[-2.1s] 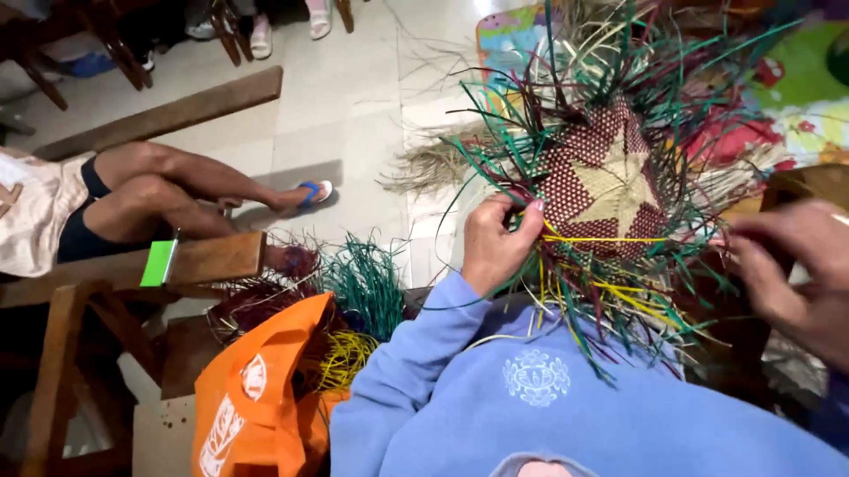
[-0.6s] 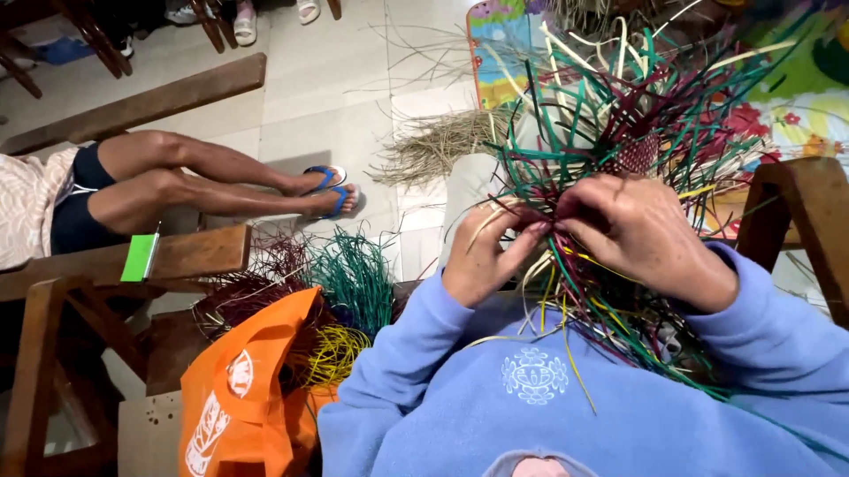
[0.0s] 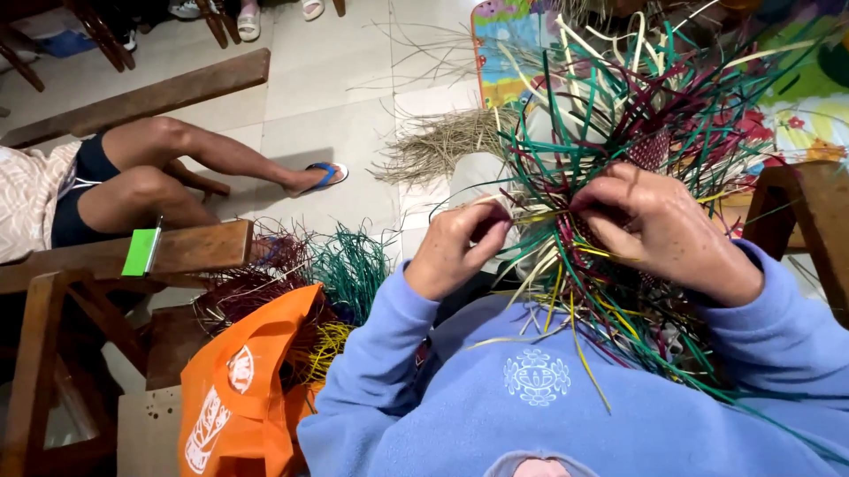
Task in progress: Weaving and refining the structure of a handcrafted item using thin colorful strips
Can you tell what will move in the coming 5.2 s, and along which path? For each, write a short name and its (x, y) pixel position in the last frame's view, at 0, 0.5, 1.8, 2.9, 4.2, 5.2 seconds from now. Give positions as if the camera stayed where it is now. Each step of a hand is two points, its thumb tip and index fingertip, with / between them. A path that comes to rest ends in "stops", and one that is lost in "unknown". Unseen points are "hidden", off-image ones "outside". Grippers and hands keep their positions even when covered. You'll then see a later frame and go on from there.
maroon star-patterned weaving with loose colorful strips: (630, 172) (645, 172) (642, 170) (632, 170) (595, 173) (610, 156)
left hand: (504, 228)/(505, 224) (462, 249)/(458, 248) (554, 220)/(557, 214) (559, 218)/(556, 213) (514, 201)/(511, 195) (542, 204)/(537, 204)
right hand: (592, 221)/(580, 209) (602, 216)/(591, 205) (586, 231)/(574, 209) (582, 224)/(571, 222) (667, 273)/(665, 265) (537, 218)/(571, 200)

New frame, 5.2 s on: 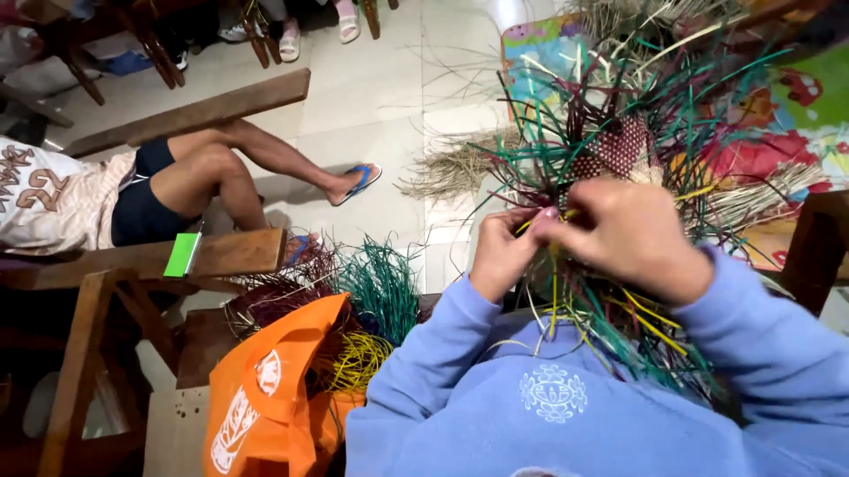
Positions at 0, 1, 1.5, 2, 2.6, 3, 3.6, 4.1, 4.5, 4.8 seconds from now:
maroon star-patterned weaving with loose colorful strips: (618, 172) (629, 195) (630, 191) (642, 203) (635, 199) (632, 197) (631, 193) (630, 193) (626, 190) (623, 189)
left hand: (553, 219)/(549, 219) (568, 254)/(567, 242) (568, 258)/(554, 255) (533, 279)/(534, 237) (547, 240)/(547, 233) (527, 225)/(533, 217) (555, 247)/(561, 235) (549, 247)/(527, 260) (543, 250)/(540, 254) (543, 258)/(525, 270)
right hand: (546, 232)/(580, 215) (636, 264)/(640, 249) (579, 259)/(577, 237) (527, 290)/(519, 282) (550, 307)/(542, 281) (609, 256)/(607, 242) (606, 258)/(605, 240) (603, 252)/(579, 236) (584, 254)/(560, 239) (547, 249)/(529, 222)

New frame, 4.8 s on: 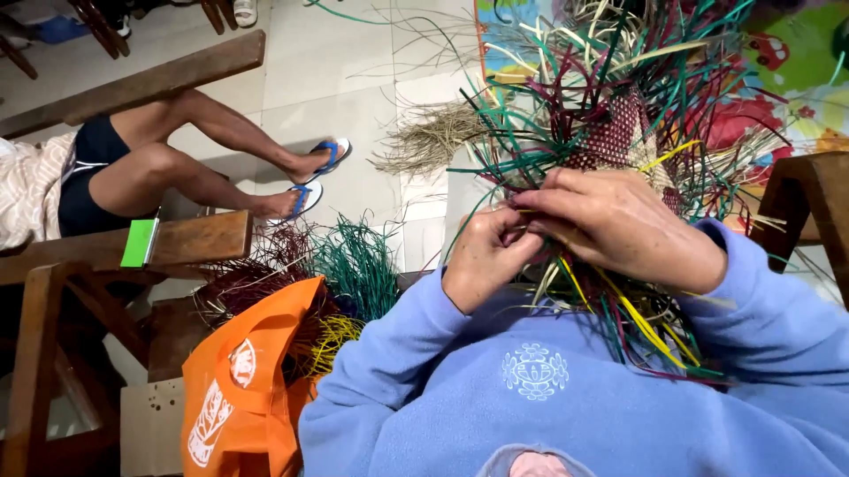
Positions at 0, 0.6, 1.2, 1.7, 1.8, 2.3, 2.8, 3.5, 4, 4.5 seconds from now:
left hand: (535, 236)/(516, 249) (534, 229)/(540, 209) (542, 225)/(540, 219) (548, 230)/(544, 219) (548, 231)/(547, 219) (546, 224)/(540, 216) (551, 227)/(545, 213) (545, 223)/(548, 215) (557, 232)/(557, 221) (553, 234)/(552, 223)
right hand: (540, 227)/(521, 198) (563, 250)/(562, 235) (567, 241)/(584, 226) (593, 210)/(596, 204) (581, 195)/(585, 185) (549, 223)/(574, 217) (571, 224)/(562, 206) (585, 258)/(576, 239) (602, 243)/(596, 222) (569, 214)/(563, 202)

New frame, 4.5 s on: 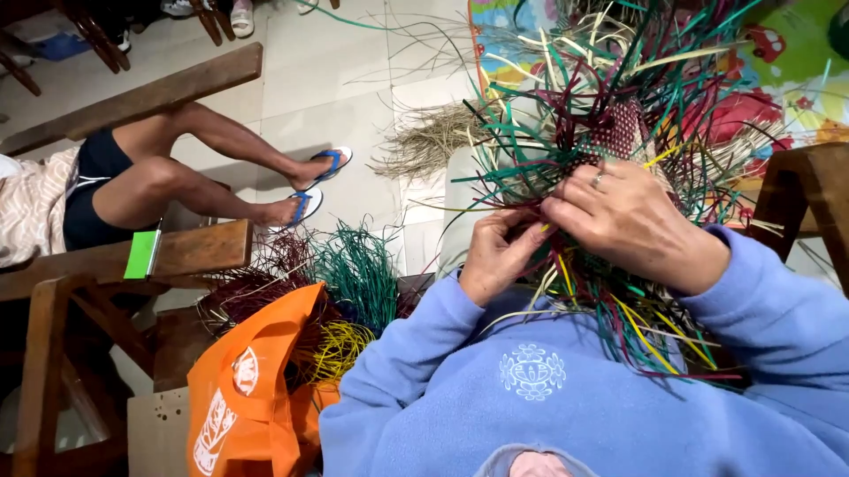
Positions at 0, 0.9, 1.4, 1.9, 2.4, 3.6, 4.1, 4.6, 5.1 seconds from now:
left hand: (545, 233)/(544, 222) (546, 236)/(542, 219) (539, 221)/(537, 214) (554, 233)/(551, 235) (550, 234)/(548, 223) (557, 231)/(553, 222) (559, 229)/(550, 222) (561, 225)/(549, 216) (565, 226)/(551, 219)
right hand: (557, 212)/(550, 201) (553, 218)/(546, 199) (581, 247)/(570, 233) (580, 258)/(570, 244) (582, 240)/(574, 225) (593, 231)/(567, 208) (590, 236)/(574, 210) (577, 224)/(573, 210) (579, 225)/(576, 213)

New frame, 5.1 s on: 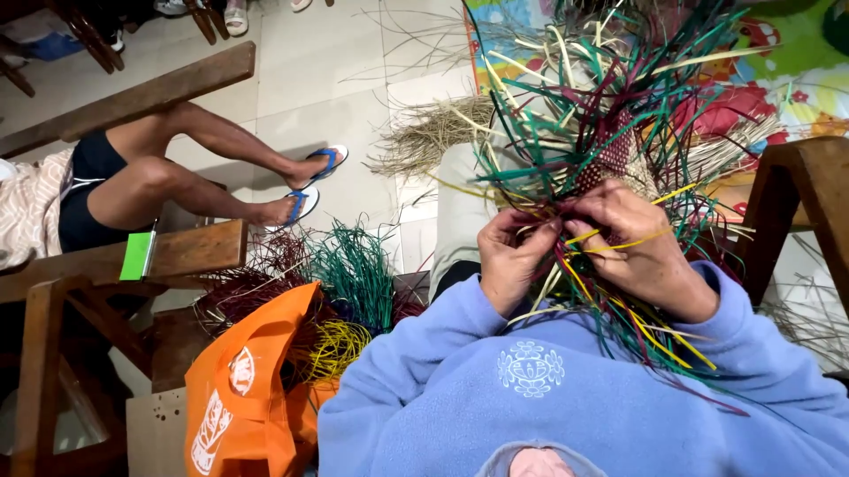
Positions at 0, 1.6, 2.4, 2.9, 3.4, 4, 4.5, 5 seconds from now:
left hand: (558, 223)/(544, 216) (507, 222)/(524, 201) (524, 229)/(529, 221) (523, 234)/(524, 235) (529, 232)/(532, 222) (528, 224)/(537, 214) (528, 231)/(532, 218) (527, 225)/(529, 217)
right hand: (571, 222)/(568, 210) (589, 282)/(575, 243) (555, 230)/(548, 218) (538, 229)/(531, 211) (556, 216)/(540, 211) (562, 215)/(548, 204) (552, 228)/(548, 215) (566, 237)/(556, 221)

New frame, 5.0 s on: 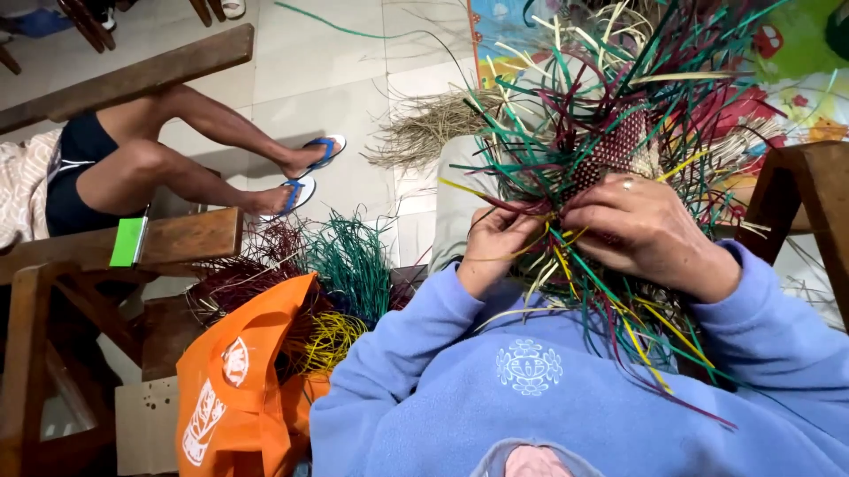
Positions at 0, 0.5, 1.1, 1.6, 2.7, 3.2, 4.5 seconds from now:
left hand: (535, 222)/(537, 215) (550, 222)/(545, 213) (549, 224)/(553, 208) (550, 228)/(552, 218) (555, 241)/(554, 223) (546, 223)/(543, 216) (454, 254)/(462, 251)
right hand: (579, 236)/(569, 220) (563, 200)/(555, 200) (574, 222)/(577, 210) (597, 279)/(592, 279) (583, 233)/(565, 210) (530, 262)/(521, 259) (603, 225)/(605, 198)

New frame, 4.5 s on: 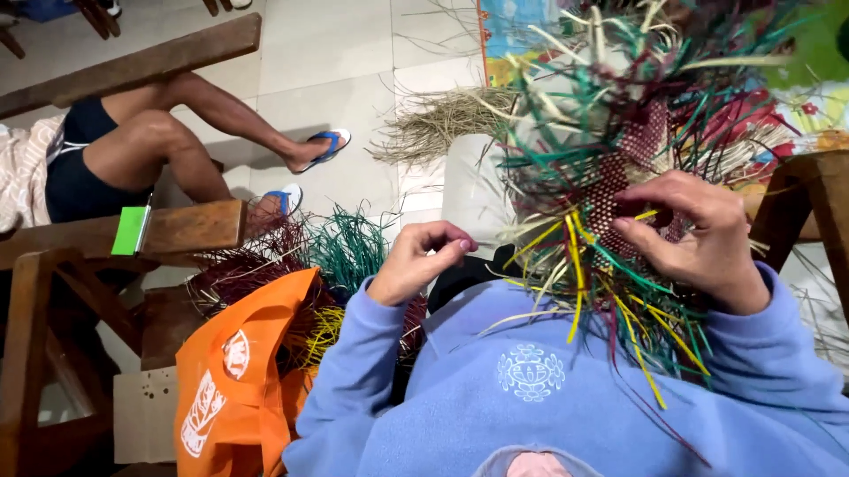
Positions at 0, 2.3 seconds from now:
maroon star-patterned weaving with loose colorful strips: (634, 179) (567, 240)
left hand: (465, 249)/(473, 247) (359, 283)/(358, 263)
right hand: (620, 226)/(624, 199) (513, 212)/(505, 192)

